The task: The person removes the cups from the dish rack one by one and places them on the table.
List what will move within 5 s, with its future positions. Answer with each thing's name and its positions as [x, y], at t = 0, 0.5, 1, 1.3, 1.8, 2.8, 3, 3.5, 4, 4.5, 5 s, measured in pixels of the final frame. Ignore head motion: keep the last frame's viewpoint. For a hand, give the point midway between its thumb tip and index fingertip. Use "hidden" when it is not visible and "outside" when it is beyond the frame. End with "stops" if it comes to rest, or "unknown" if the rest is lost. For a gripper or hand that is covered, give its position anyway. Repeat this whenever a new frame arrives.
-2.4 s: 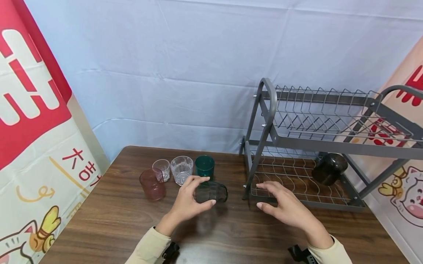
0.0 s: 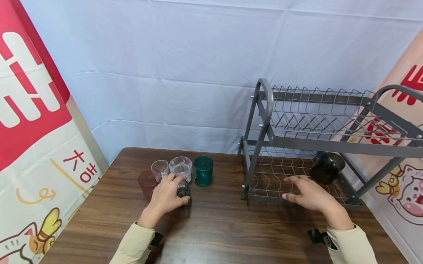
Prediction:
left hand: [192, 187] [191, 186] [190, 185] [189, 186] [188, 184] [189, 184] [189, 184] [191, 185] [194, 185] [197, 187] [204, 185]
right hand: [288, 188] [293, 184] [299, 180] [303, 180] [308, 177] [317, 171] [318, 170] [320, 168] [324, 166] [326, 165] [327, 163]

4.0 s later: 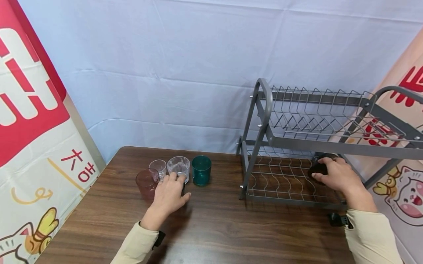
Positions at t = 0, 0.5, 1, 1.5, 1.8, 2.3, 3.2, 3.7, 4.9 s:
glossy black cup: [321, 167] [321, 167] [321, 167] [320, 168] [320, 168] [321, 168] [321, 165] [317, 166] [300, 176]
left hand: [192, 185] [195, 186] [202, 185] [207, 188] [209, 191] [214, 195] [221, 196] [225, 198] [233, 195]
right hand: [322, 167] [324, 165] [326, 164] [326, 159] [327, 158] [328, 157] [329, 154] [325, 159] [308, 165]

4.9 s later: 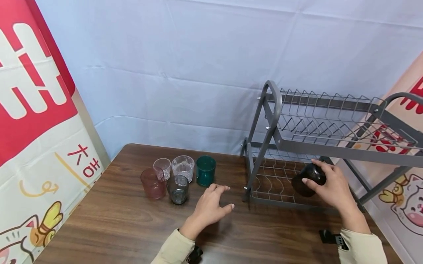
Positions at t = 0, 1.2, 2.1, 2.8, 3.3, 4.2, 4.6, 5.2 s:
glossy black cup: [309, 180] [298, 182] [285, 188] [272, 192] [266, 192] [257, 194] [253, 194] [243, 197]
left hand: [237, 196] [243, 194] [253, 196] [254, 197] [252, 194] [250, 195] [248, 193] [243, 194]
right hand: [314, 169] [306, 172] [292, 178] [283, 183] [281, 183] [271, 184] [273, 182] [265, 192]

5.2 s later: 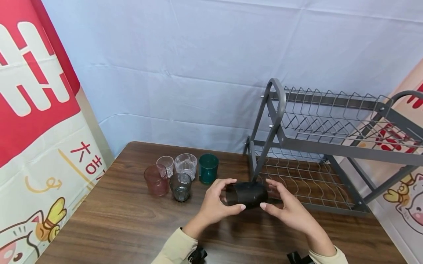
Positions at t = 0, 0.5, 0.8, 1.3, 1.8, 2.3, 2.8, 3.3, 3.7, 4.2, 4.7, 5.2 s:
glossy black cup: [246, 195] [239, 200] [234, 200] [224, 198] [215, 195] [211, 190] [210, 185] [209, 183] stops
left hand: [245, 192] [242, 196] [239, 197] [231, 194] [223, 189] [221, 184] [220, 179] [218, 177] [217, 176] [217, 176] [216, 177] [209, 187]
right hand: [268, 191] [261, 200] [258, 204] [250, 206] [241, 205] [238, 206] [234, 206] [231, 208] [230, 211] [230, 211] [230, 210] [240, 210]

